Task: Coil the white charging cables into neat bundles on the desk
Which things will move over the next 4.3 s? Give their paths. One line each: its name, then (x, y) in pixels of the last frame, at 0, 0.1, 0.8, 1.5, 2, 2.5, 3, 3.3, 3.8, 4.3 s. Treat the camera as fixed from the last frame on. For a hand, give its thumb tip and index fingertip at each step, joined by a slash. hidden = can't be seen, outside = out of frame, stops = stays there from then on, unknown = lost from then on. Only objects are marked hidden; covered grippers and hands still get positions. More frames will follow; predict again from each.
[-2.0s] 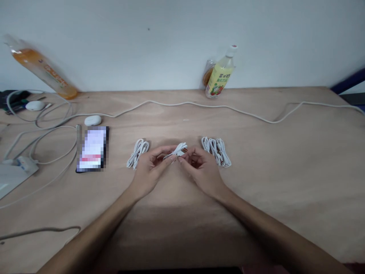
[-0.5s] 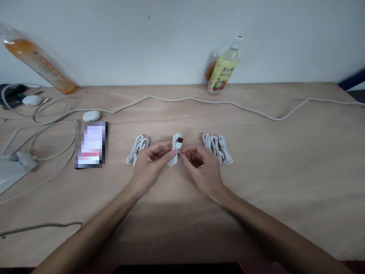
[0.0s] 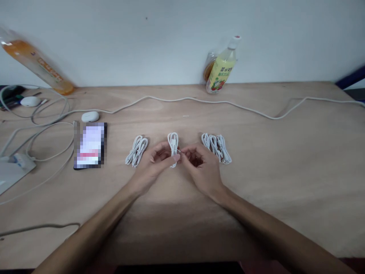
coiled white charging cable: (173, 149) (173, 149) (176, 151) (169, 155) (171, 164) (172, 168) (173, 165) stops
white twist tie: (179, 152) (178, 152) (179, 153) (179, 153) (183, 156) (187, 151) (182, 155) stops
left hand: (183, 156)/(181, 149) (184, 160)/(181, 150) (178, 154)/(178, 139) (170, 143)/(182, 151) (184, 168)/(185, 143) (169, 152)/(174, 145) (169, 153)/(179, 148) (176, 155)/(178, 160) (179, 156)/(181, 156) (181, 159)/(180, 160)
right hand: (181, 154)/(180, 155) (181, 155)/(180, 156) (181, 155)/(182, 159) (183, 155)/(181, 158) (181, 161)/(179, 161) (189, 149)/(191, 150) (185, 156)/(184, 158) (184, 157)/(184, 159) stops

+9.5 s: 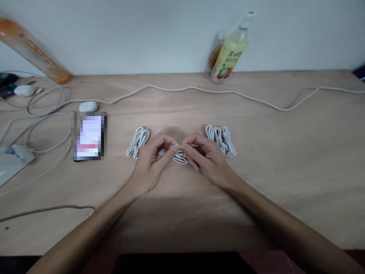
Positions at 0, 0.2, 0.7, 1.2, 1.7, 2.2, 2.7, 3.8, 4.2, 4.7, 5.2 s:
left hand: (179, 146)/(177, 153) (180, 146)/(178, 153) (180, 145)/(178, 153) (180, 145)/(178, 153) (180, 146)/(178, 153) (181, 145)/(178, 152) (181, 143)/(179, 150) (175, 140)/(174, 143) (183, 149)/(181, 142) stops
right hand: (180, 146)/(183, 152) (181, 147)/(183, 152) (179, 148)/(183, 151) (181, 148)/(183, 150) (182, 148)/(183, 153) (183, 148)/(182, 153) (182, 147)/(184, 151) (185, 143)/(187, 145) (186, 141)/(188, 145) (187, 140)/(186, 145) (189, 137)/(185, 145)

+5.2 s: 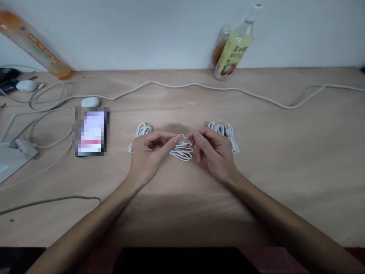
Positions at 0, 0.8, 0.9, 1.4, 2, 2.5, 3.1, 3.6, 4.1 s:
white twist tie: (184, 137) (187, 141) (188, 143) (188, 145) (184, 141) (184, 142) (183, 141) stops
left hand: (182, 138)/(182, 138) (185, 144)/(184, 145) (186, 144)/(185, 145) (185, 143)/(184, 149) (182, 141)/(180, 147) (183, 143)/(182, 148) (181, 141)/(182, 145) (179, 144)/(180, 148) (178, 141)/(179, 146)
right hand: (192, 132)/(188, 141) (185, 138)/(188, 145) (186, 136)/(188, 145) (185, 140)/(189, 151) (186, 138)/(186, 148) (183, 141)/(189, 149) (181, 145)/(183, 148) (185, 146)/(183, 153) (184, 144)/(182, 147)

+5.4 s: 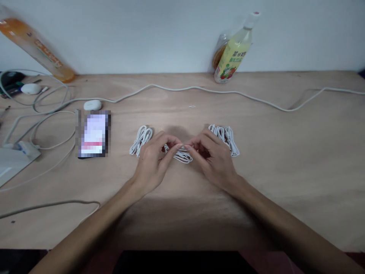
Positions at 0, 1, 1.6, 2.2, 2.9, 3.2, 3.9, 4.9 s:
white twist tie: (184, 145) (185, 137) (185, 143) (187, 146) (185, 141) (184, 138) (184, 137) (182, 143)
left hand: (181, 145)/(181, 150) (181, 140)/(181, 146) (184, 146)/(183, 151) (190, 151)/(188, 157) (183, 143)/(184, 150) (181, 139)/(182, 147) (182, 139)/(180, 146) (184, 143)/(183, 148)
right hand: (187, 145)/(186, 151) (193, 139)/(192, 144) (188, 143)/(187, 145) (189, 143)/(189, 149) (189, 140)/(186, 144) (189, 139)/(187, 143) (181, 149)/(183, 154) (183, 147)/(185, 153)

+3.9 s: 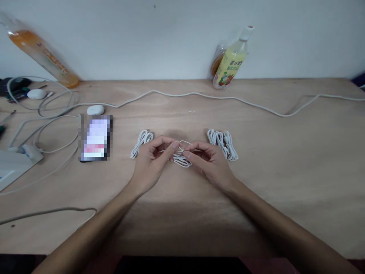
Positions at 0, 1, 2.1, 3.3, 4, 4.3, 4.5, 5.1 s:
white twist tie: (184, 142) (182, 147) (185, 149) (186, 151) (187, 146) stops
right hand: (181, 154)/(183, 158) (183, 152)/(185, 157) (186, 152)/(186, 156) (185, 154)/(186, 157) (182, 153)/(186, 160) (185, 149)/(186, 153) stops

